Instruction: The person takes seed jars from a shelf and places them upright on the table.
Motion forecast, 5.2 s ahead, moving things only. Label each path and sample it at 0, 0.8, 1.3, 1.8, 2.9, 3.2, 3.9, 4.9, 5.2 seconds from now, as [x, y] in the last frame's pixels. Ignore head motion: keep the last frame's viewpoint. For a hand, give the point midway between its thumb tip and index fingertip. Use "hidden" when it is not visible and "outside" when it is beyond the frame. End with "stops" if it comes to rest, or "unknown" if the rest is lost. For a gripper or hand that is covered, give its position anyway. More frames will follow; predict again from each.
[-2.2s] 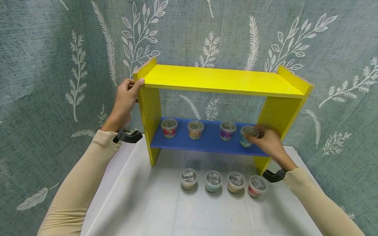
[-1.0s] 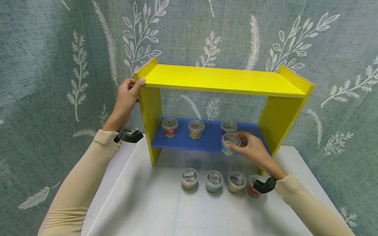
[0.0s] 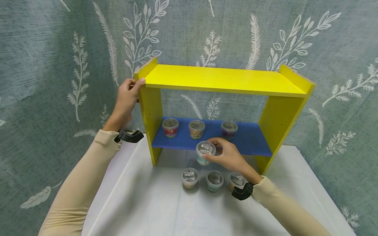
seed jar with teal label: [205, 153] [184, 162] [173, 169] [169, 173] stops
right hand: [200, 148] [179, 159] [168, 165] [164, 169] [163, 173] [163, 173] [172, 164] [206, 140] [216, 134]

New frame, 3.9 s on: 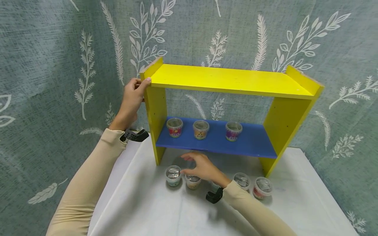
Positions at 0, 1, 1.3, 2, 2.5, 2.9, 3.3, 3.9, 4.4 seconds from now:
seed jar with purple label: [233, 131] [233, 131] [233, 131] [233, 131] [233, 131] [233, 131] [233, 131] [233, 133] [236, 139]
right hand: [176, 163] [210, 141] [221, 134] [233, 129] [233, 128] [230, 127] [229, 127] [229, 128] [232, 134]

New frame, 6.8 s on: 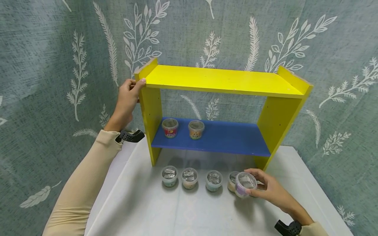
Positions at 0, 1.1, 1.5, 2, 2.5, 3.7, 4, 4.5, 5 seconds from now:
seed jar with purple label: [245, 184] [243, 198] stops
right hand: [240, 180] [238, 194] [237, 196] [236, 196] [238, 193] [231, 165] [226, 158] [218, 147] [208, 139]

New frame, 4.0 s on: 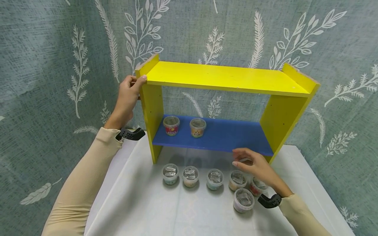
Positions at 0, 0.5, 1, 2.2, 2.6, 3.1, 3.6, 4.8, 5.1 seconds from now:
seed jar with orange label: [198, 128] [198, 128] [198, 128] [198, 128] [198, 127] [198, 128] [198, 129] [206, 138] [211, 140]
right hand: [228, 158] [220, 147] [210, 138] [196, 125] [194, 124] [193, 123] [194, 124] [202, 133] [206, 136]

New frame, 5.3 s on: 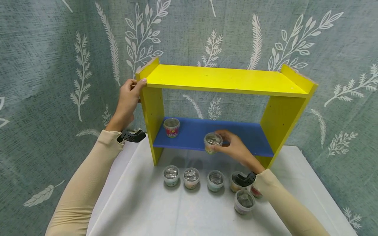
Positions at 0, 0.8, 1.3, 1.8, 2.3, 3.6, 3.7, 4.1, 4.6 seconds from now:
seed jar with orange label: [213, 143] [219, 150] [223, 157] [225, 168] [227, 179] [224, 197] [224, 197] [222, 201] [221, 202]
right hand: [208, 139] [215, 146] [218, 152] [221, 164] [221, 174] [217, 193] [216, 194] [215, 198] [213, 200]

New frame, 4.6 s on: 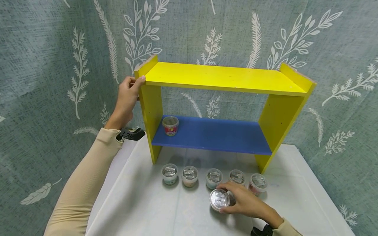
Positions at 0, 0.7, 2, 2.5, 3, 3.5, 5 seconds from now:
right hand: [212, 198] [213, 190] [198, 161] [190, 151] [184, 141] [181, 133] [169, 123]

